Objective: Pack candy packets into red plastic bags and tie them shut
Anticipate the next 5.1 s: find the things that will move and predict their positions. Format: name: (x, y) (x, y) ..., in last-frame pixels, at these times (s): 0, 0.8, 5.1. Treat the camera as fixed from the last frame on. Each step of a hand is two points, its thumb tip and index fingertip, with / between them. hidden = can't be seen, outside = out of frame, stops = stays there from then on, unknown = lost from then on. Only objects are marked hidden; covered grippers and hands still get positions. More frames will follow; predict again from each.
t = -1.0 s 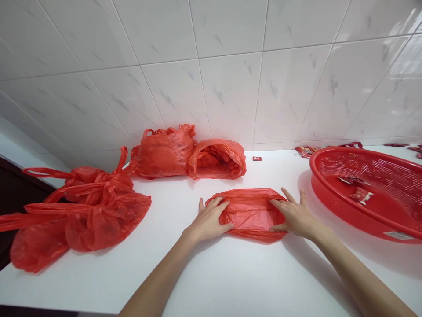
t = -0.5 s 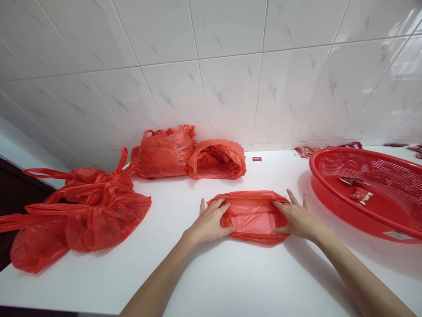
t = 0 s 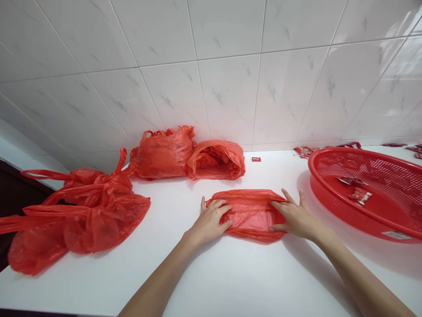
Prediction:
left hand: (230, 220)/(234, 211) (231, 213)/(236, 210) (223, 208)/(229, 211)

